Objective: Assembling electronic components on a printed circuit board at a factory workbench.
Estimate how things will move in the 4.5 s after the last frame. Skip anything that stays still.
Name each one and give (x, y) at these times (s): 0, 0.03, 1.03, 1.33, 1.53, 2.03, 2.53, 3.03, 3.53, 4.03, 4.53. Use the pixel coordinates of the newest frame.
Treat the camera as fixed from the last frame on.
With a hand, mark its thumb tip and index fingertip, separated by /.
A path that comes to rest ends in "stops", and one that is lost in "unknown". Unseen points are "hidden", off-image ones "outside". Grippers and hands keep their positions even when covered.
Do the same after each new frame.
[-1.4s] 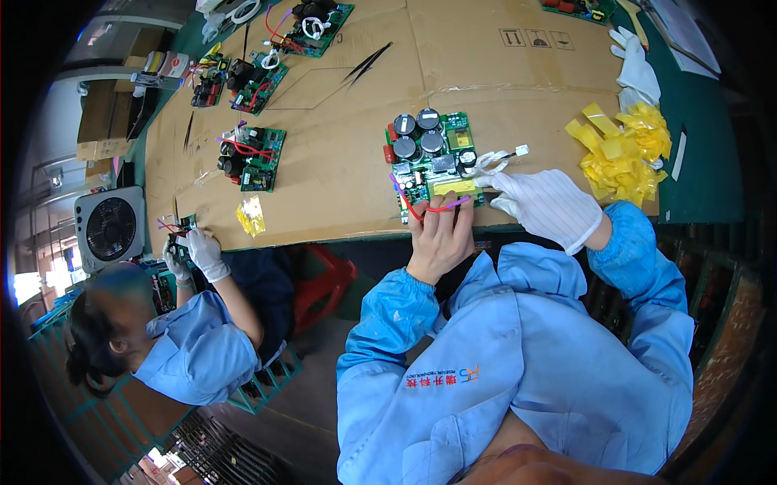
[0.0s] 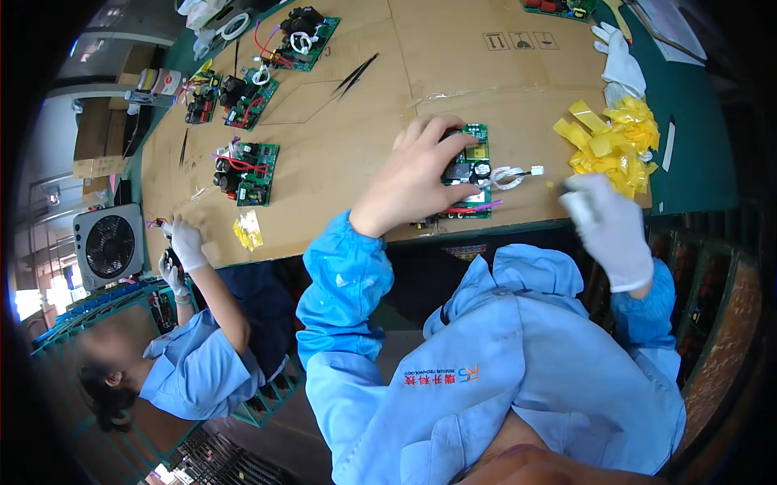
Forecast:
small black tweezers: (566, 188) (549, 196) hidden hidden hidden hidden (529, 154) (495, 165) (546, 148) (612, 129) hidden
short yellow tape strip: (477, 152) (477, 151) hidden hidden hidden hidden (487, 148) (481, 151) (482, 148) (590, 105) hidden
left hand: (467, 180)/(466, 139) (470, 184)/(470, 141) (476, 170)/(468, 161) (476, 169)/(468, 162) (474, 169)/(466, 161) (467, 168)/(468, 163) (467, 166)/(476, 154) (475, 142)/(458, 118) (475, 134)/(459, 100) (470, 123)/(461, 97) (459, 148)/(458, 119)
right hand: (576, 200)/(577, 182) (559, 208)/(561, 192) (518, 200)/(503, 191) (517, 202)/(504, 194) (516, 201)/(504, 193) (586, 167)/(576, 146) (537, 164)/(538, 141) (511, 177)/(509, 162) (514, 166)/(488, 148) (614, 140)/(605, 114) (624, 172)/(639, 139)

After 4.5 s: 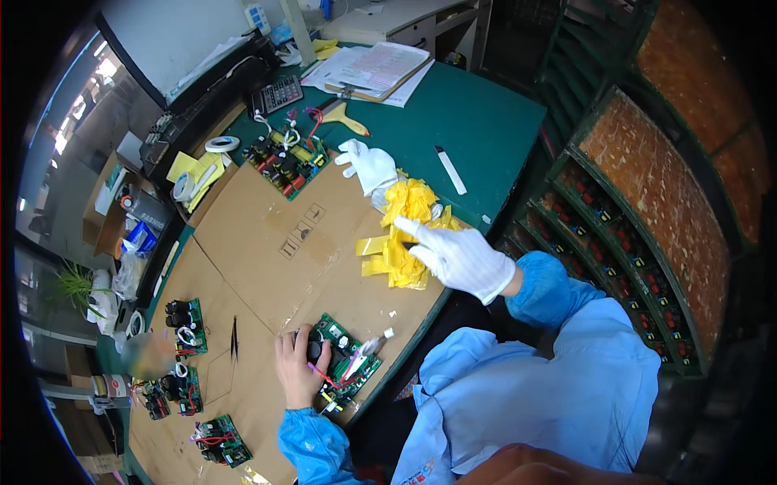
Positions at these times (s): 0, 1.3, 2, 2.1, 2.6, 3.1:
green circuit board with black capacitors and wires: (339, 360) (289, 358) (133, 350) (143, 344) (147, 323) (147, 323)
small black tweezers: hidden (375, 317) (386, 336) (392, 337) (378, 337) (364, 337)
left hand: (324, 344)/(307, 328) (265, 342)/(269, 330) (134, 354)/(124, 348) (141, 339)/(138, 344) (119, 291)/(112, 281) (299, 175)/(282, 164)
right hand: (414, 256)/(401, 224) (385, 322)/(361, 306) (393, 345)/(375, 323) (397, 343)/(380, 320) (384, 343)/(369, 320) (373, 342)/(361, 320)

